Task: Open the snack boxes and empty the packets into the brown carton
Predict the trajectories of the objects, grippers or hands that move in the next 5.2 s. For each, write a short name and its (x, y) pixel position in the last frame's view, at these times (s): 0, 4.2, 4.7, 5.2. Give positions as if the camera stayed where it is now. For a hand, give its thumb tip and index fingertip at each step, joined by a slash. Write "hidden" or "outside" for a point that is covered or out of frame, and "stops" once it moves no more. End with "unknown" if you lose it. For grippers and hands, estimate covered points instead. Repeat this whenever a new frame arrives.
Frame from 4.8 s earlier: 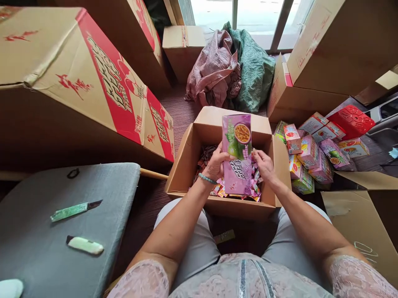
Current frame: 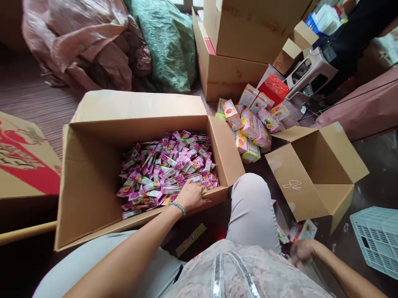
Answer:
red and pale pink snack box: (232, 114) (185, 121) (159, 125) (153, 125)
left hand: (211, 199)/(203, 194) (132, 140)/(137, 135) (115, 138)/(104, 134) (79, 129)/(103, 130)

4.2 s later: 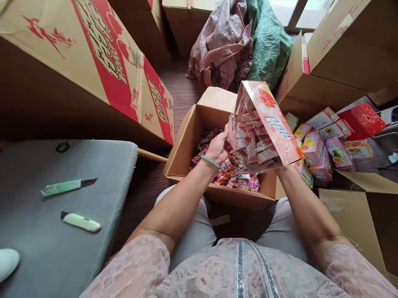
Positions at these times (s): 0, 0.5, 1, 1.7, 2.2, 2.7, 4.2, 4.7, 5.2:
red and pale pink snack box: (264, 126) (248, 123) (248, 123) (257, 130) (299, 214) outside hidden hidden hidden
green guava snack box: (291, 123) (291, 123) (291, 123) (291, 123) (291, 123) (291, 123) (321, 112) (279, 144) (252, 144)
left hand: (230, 128)/(234, 126) (222, 123)/(220, 119) (212, 112)/(220, 116) (222, 113)/(231, 110) (267, 189)/(269, 169) (280, 200)/(278, 196) (278, 203)/(274, 199) (269, 162)/(275, 160) (247, 157)/(252, 133)

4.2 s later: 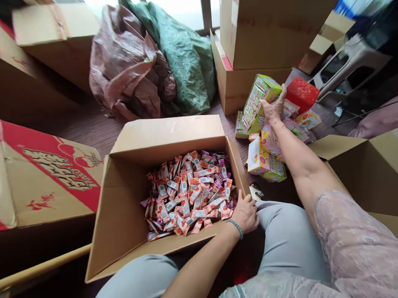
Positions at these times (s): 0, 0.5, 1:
green guava snack box: (260, 103) (220, 166) (189, 181)
left hand: (260, 217)/(257, 213) (208, 204)/(224, 187) (165, 224)/(176, 173)
right hand: (258, 99)/(265, 88) (249, 145)/(229, 142) (198, 168)/(196, 154)

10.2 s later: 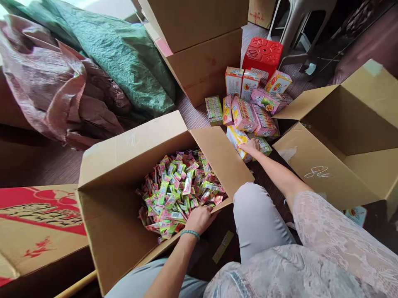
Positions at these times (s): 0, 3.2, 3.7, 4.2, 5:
pink and yellow grapefruit snack box: (239, 142) (149, 204) (57, 224) (84, 206) (115, 210)
left hand: (217, 211)/(210, 215) (111, 209)/(127, 193) (31, 227)/(70, 194) unknown
right hand: (238, 147)/(250, 140) (167, 152)/(179, 160) (123, 219)/(134, 175) (128, 221)/(146, 172) (134, 204)/(151, 154)

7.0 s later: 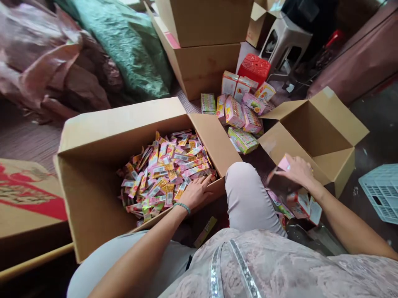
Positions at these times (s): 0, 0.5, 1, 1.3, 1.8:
green guava snack box: (243, 140) (243, 140) (244, 144) (258, 146) (118, 153)
left hand: (211, 192)/(212, 176) (208, 191)/(207, 181) (206, 191)/(207, 176) (213, 186)/(210, 171) (109, 160)/(117, 134)

